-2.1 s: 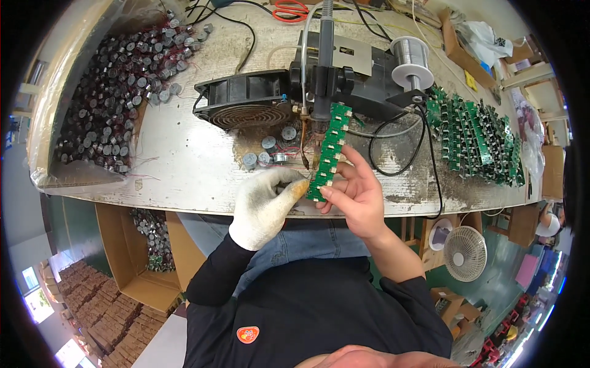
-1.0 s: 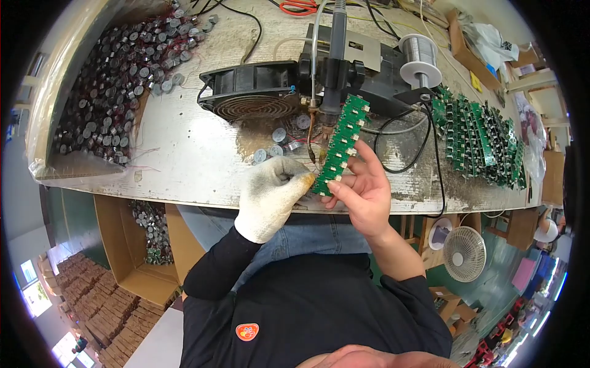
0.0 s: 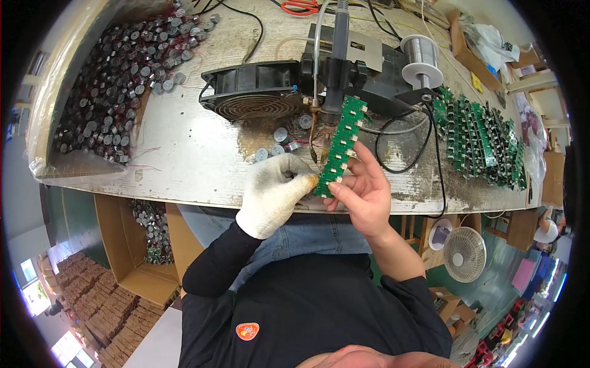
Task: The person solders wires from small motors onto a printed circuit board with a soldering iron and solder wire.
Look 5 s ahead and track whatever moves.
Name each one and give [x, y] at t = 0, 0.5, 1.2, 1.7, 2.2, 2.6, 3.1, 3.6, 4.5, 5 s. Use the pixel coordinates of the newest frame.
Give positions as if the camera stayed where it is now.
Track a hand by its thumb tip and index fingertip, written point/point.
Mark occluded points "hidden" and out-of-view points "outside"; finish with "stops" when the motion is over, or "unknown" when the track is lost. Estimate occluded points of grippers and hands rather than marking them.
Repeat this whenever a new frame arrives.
green circuit board strip: [341, 147] [350, 149] [346, 146] [345, 146] [345, 147] [347, 146] [347, 147] [343, 140] [347, 138] [350, 137]
left hand: [311, 178]/[310, 178] [187, 172]/[183, 160] [145, 159]/[145, 159] [173, 171]/[167, 153] [163, 153]/[160, 147] [159, 136]/[157, 134] [218, 156]/[221, 145] [295, 186]/[296, 183] [298, 175]/[299, 172] [302, 179]/[303, 176]

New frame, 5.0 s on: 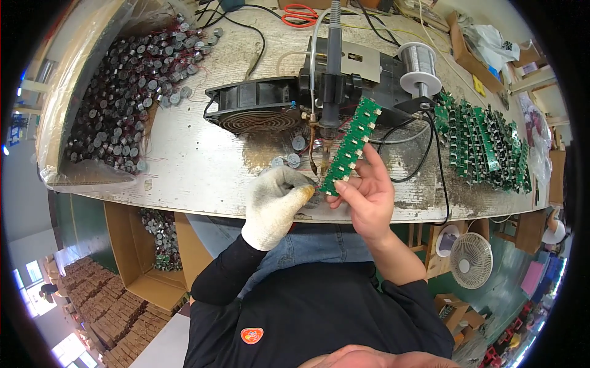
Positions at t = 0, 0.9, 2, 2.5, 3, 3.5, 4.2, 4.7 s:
green circuit board strip: [351, 147] [350, 150] [278, 248] [175, 172] [169, 160] [168, 150] [174, 150] [178, 147]
left hand: [305, 189]/[306, 185] [311, 189]/[309, 186] [297, 266]/[294, 257] [181, 177]/[193, 169] [172, 167]/[182, 153] [160, 165]/[169, 148] [164, 170]/[163, 153] [153, 169]/[159, 153]
right hand: [342, 186]/[361, 141] [340, 188]/[359, 144] [336, 242]/[328, 240] [218, 150]/[214, 158] [201, 135]/[196, 142] [182, 135]/[179, 142] [168, 153]/[167, 153] [170, 147]/[169, 148]

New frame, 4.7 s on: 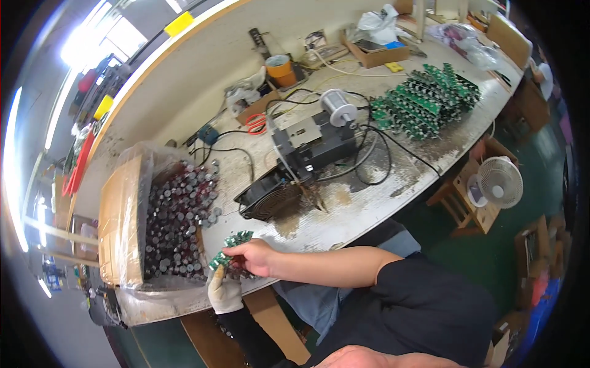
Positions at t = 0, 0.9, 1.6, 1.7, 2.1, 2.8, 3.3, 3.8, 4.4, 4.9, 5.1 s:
green circuit board strip: [230, 248] [234, 246] [233, 244] [234, 256] [208, 290] hidden hidden hidden hidden hidden hidden
green circuit board strip: hidden hidden hidden hidden hidden hidden hidden hidden hidden [385, 180] [373, 195]
left hand: [218, 269]/[218, 257] [223, 270]/[216, 260] [235, 270]/[234, 257] [229, 273]/[228, 256] [210, 283]/[216, 280] [239, 325]/[235, 325] [219, 280]/[219, 279] [255, 257]/[249, 252] [264, 251]/[260, 246] [270, 252]/[267, 248] [296, 249]/[297, 247]
right hand: [224, 249]/[224, 251] [225, 258]/[229, 252] [224, 275]/[224, 251] [233, 290]/[226, 247] [282, 294]/[262, 277] [334, 301]/[325, 296] [345, 293]/[337, 289] [406, 251]/[391, 244] [419, 111]/[421, 110] [391, 187]/[390, 174] [379, 203]/[375, 182]

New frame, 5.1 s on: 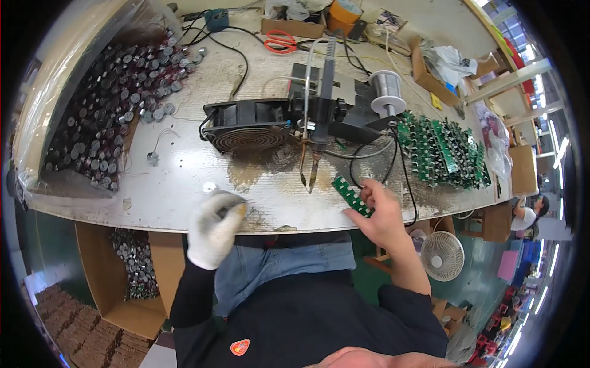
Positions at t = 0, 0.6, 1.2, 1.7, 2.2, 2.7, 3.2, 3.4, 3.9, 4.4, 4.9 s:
green circuit board strip: [352, 197] [317, 223] [312, 224] stops
small silver motor with wires: [209, 188] [247, 193] hidden hidden hidden hidden hidden hidden hidden hidden hidden
left hand: [241, 208]/[243, 205] [287, 208]/[287, 207] [296, 198]/[296, 199] stops
right hand: [353, 208]/[364, 186] [320, 218]/[324, 205] [315, 220]/[319, 207] stops

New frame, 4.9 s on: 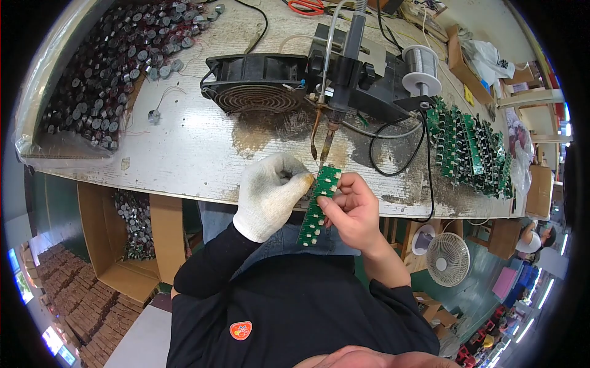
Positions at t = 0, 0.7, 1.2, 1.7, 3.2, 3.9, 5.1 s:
green circuit board strip: [319, 206] [317, 204] [327, 191] [323, 187] [315, 188] [318, 191] [321, 191]
small silver motor with wires: [155, 116] [155, 116] [155, 116] hidden hidden [273, 152] [276, 154]
left hand: [308, 175]/[305, 176] [306, 172]/[304, 175] [193, 133]/[179, 125] [170, 95]/[161, 85] [267, 173]/[271, 169] [299, 182]/[302, 184] [297, 178]/[303, 180]
right hand: [322, 202]/[331, 189] [319, 199]/[327, 187] [335, 181]/[338, 166] [330, 177]/[332, 164] [326, 186]/[326, 170] [326, 193]/[326, 171] [330, 192]/[331, 168]

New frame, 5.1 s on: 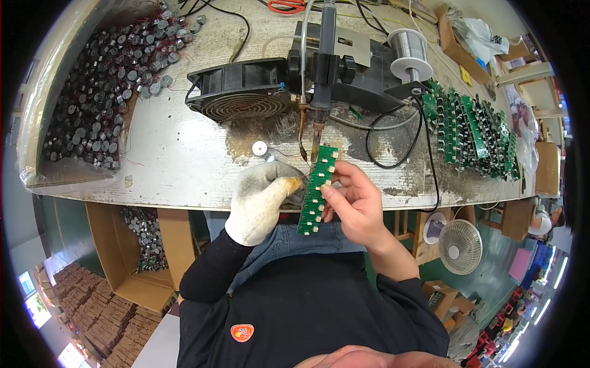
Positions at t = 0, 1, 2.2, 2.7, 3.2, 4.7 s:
green circuit board strip: [318, 190] [317, 194] [331, 174] [329, 177] [330, 177] [323, 178]
left hand: [292, 180]/[300, 181] [294, 178]/[303, 181] [132, 149]/[131, 139] [148, 142]/[146, 135] [134, 161]/[121, 145] [298, 181]/[298, 181]
right hand: [327, 191]/[326, 166] [327, 195]/[326, 171] [333, 179]/[337, 151] [333, 180]/[336, 154] [333, 182]/[335, 154] [320, 202]/[335, 154]

